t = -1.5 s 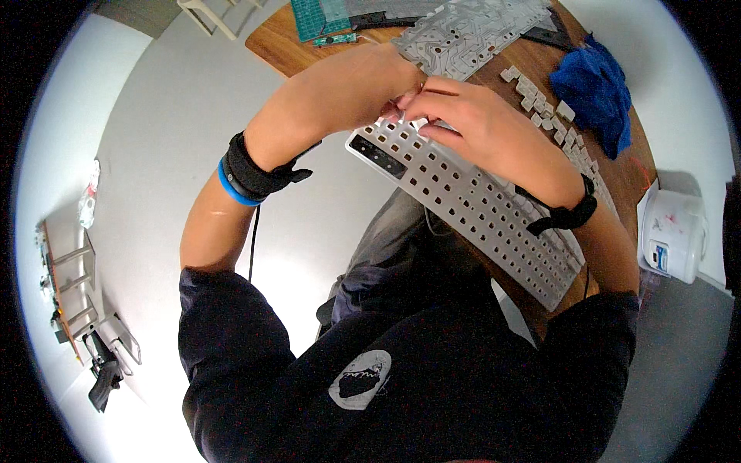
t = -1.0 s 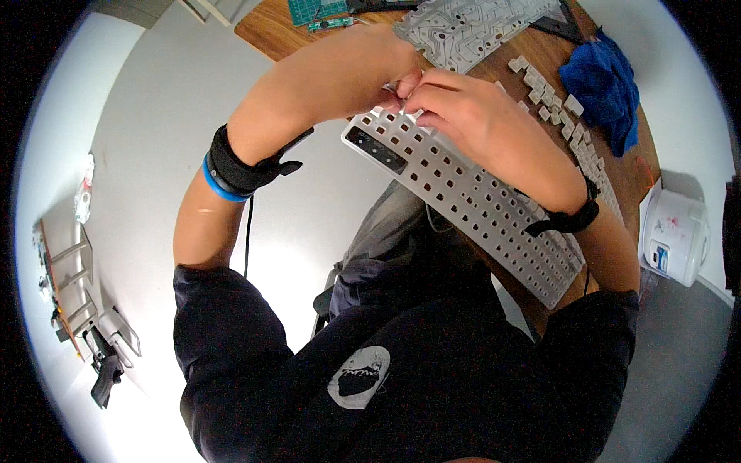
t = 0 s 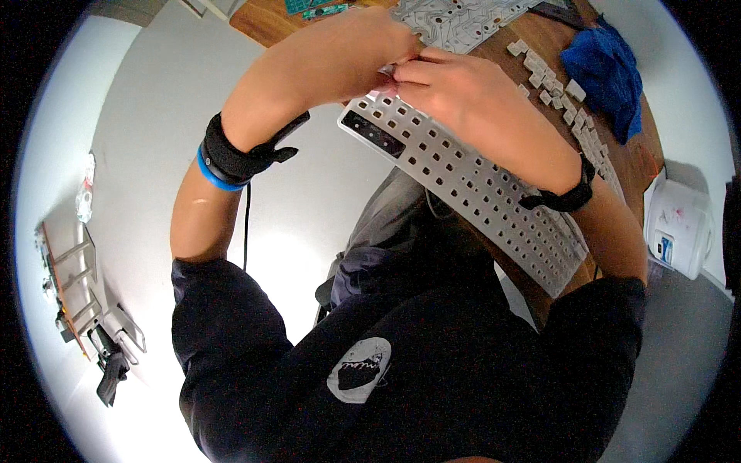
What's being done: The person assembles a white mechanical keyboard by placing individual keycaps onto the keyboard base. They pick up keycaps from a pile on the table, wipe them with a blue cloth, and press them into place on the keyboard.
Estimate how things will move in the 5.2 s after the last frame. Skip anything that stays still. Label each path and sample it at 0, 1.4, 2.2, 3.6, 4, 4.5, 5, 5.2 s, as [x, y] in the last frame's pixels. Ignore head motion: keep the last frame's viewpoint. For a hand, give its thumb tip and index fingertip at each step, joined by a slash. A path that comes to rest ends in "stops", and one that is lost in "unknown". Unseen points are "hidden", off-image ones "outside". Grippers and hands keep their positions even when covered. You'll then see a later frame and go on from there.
large white Enter keycap: hidden [573, 93] [587, 64] [598, 42] [592, 45] [582, 36] [533, 44] [501, 52]
blue cloth: [604, 76] [604, 76] [604, 76] [626, 69] [610, 77] [614, 72] [620, 87] [620, 87]
left hand: [395, 74]/[395, 72] [562, 92]/[577, 92] [582, 66]/[587, 58] [594, 54]/[601, 45] [586, 50]/[596, 45] [567, 37]/[598, 27] [527, 54]/[539, 27] [504, 70]/[513, 32]
right hand: [420, 104]/[395, 86] [602, 156]/[608, 147] [610, 150]/[618, 131] [590, 54]/[594, 49] [607, 56]/[606, 45] [574, 76]/[581, 44] [550, 65]/[540, 25] [507, 70]/[499, 41]

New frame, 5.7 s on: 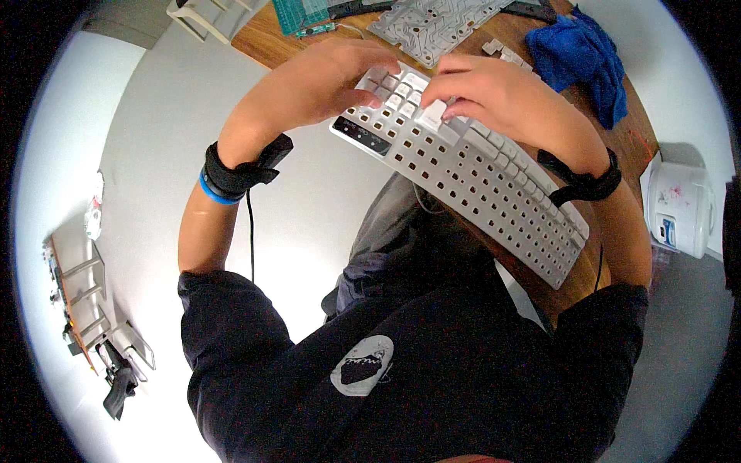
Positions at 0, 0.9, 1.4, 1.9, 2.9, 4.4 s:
large white Enter keycap: [432, 115] [452, 111] [481, 148] [464, 154] [489, 149] [454, 154]
left hand: [372, 95]/[395, 64] [377, 100]/[400, 66] [373, 95]/[397, 62] [366, 91]/[392, 66] [406, 121]/[428, 90] [414, 117]/[429, 98]
right hand: [449, 114]/[429, 99] [461, 123]/[443, 97] [489, 161]/[483, 133] [465, 173]/[475, 149] [497, 163]/[485, 137] [472, 171]/[459, 147]

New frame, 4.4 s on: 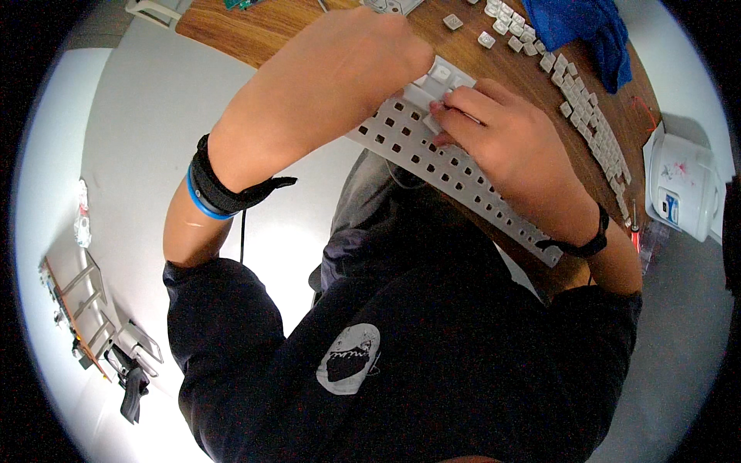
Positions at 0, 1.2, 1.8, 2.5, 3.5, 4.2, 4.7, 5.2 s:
large white Enter keycap: [434, 120] [443, 129] [446, 131] [437, 133] [469, 128] stops
blue cloth: [581, 28] [581, 28] [581, 28] [581, 28] [581, 28] [581, 28] [608, 34] [664, 63]
left hand: [384, 80]/[400, 57] [391, 83]/[409, 60] [382, 86]/[419, 57] [394, 68]/[392, 63] [409, 135]/[440, 101] [504, 2]/[547, 14] outside [540, 42]/[556, 48]
right hand: [456, 138]/[440, 112] [450, 145]/[440, 99] [454, 146]/[446, 115] [453, 150]/[443, 127] [534, 126]/[535, 114] [586, 88]/[582, 67] [587, 97]/[583, 79] [580, 94]/[571, 76]

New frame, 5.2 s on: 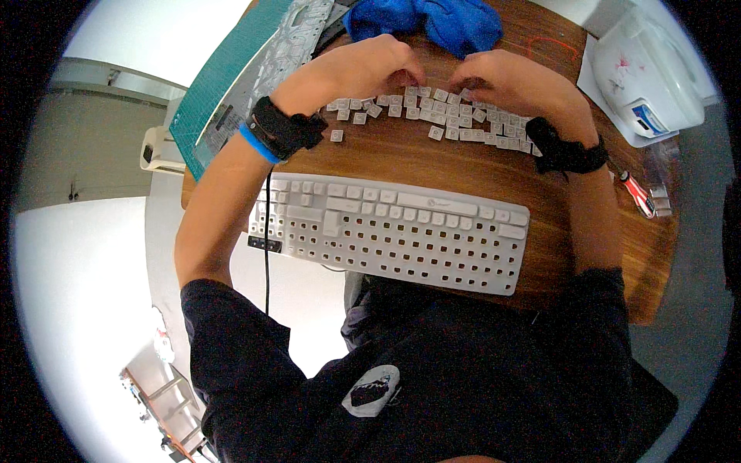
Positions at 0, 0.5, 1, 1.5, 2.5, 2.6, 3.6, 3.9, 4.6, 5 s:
small white keycap: [425, 91] [425, 91] [425, 91] [413, 84] [395, 62] [387, 67] [369, 98] [362, 118] [284, 200] [287, 210]
small white keycap: [411, 91] [409, 90] hidden hidden hidden hidden [366, 93] [367, 97] [333, 144] [287, 204]
left hand: [401, 85]/[418, 78] [411, 90]/[424, 80] [412, 88]/[422, 78] [407, 88]/[413, 73] [394, 66]/[399, 54] [394, 70]/[401, 59] [370, 94]/[381, 87] [367, 101]/[381, 77] [358, 123]/[370, 112] [318, 184]/[328, 171]
right hand: [467, 96]/[451, 87] [467, 96]/[452, 88] [465, 97]/[451, 89] [465, 96]/[452, 87] [438, 73]/[432, 55] [427, 70]/[423, 54] [405, 91]/[399, 72] [404, 101]/[393, 82] [399, 115]/[390, 101] [399, 143]/[383, 134]

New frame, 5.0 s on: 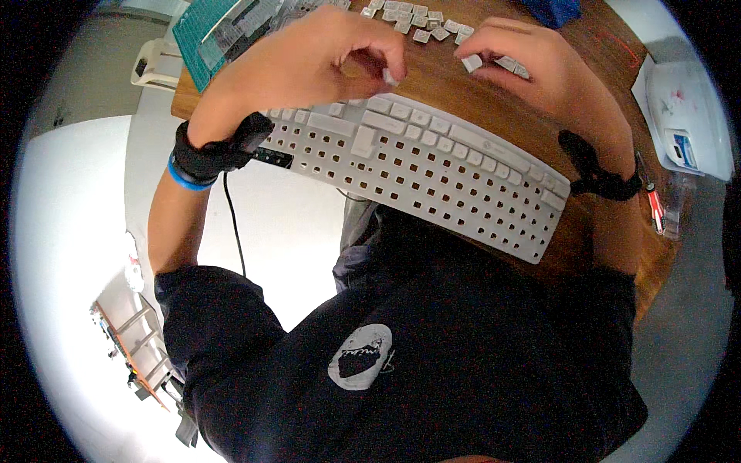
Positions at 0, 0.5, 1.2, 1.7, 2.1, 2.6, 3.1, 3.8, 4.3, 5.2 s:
small white keycap: [471, 63] [437, 128] [400, 138] [404, 140] [404, 140] [409, 139] [424, 121] [400, 137] [403, 140] [411, 143]
small white keycap: [390, 78] [351, 129] [354, 124] [358, 123] [359, 125] [358, 126] hidden hidden hidden hidden
left hand: [380, 87]/[401, 74] [347, 133]/[347, 117] [349, 132]/[350, 116] [350, 132]/[350, 114] [351, 133]/[352, 113] [352, 133]/[350, 112] [349, 130]/[347, 112] [355, 131]/[352, 117] [357, 129]/[352, 115] [360, 127]/[354, 114]
right hand: [482, 72]/[469, 57] [444, 135]/[435, 116] [405, 150]/[408, 132] [410, 149]/[411, 131] [410, 152]/[414, 133] [416, 148]/[409, 130] [430, 131]/[411, 117] [410, 148]/[395, 130] [410, 153]/[397, 133] [420, 155]/[409, 135]

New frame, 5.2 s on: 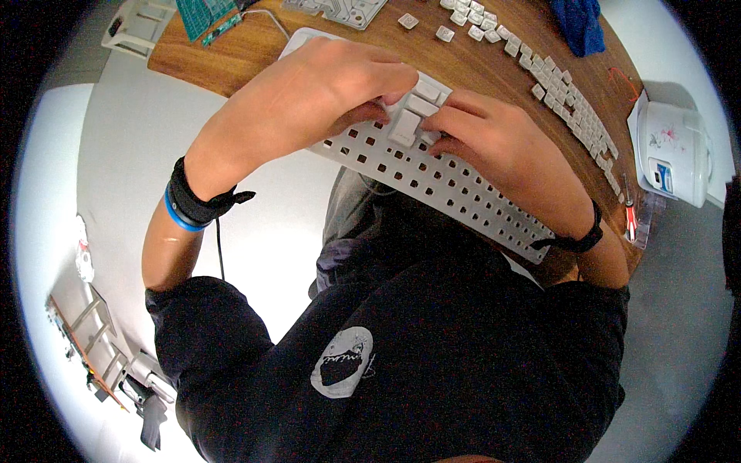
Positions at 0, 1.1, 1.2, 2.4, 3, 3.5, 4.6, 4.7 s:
small white keycap: [430, 135] [436, 125] [430, 130] [423, 129] [445, 123] [428, 129] [416, 118] [416, 124]
left hand: [379, 108]/[381, 92] [379, 109]/[378, 90] [378, 107]/[378, 90] [376, 105]/[386, 88] [376, 105]/[382, 86] [383, 101]/[388, 85] [384, 94]/[385, 82] [382, 92]/[381, 82]
right hand: [440, 150]/[432, 126] [443, 140]/[438, 114] [438, 143]/[435, 123] [439, 134]/[432, 121] [452, 135]/[441, 111] [440, 140]/[435, 120] [439, 137]/[424, 120] [438, 133]/[422, 114]

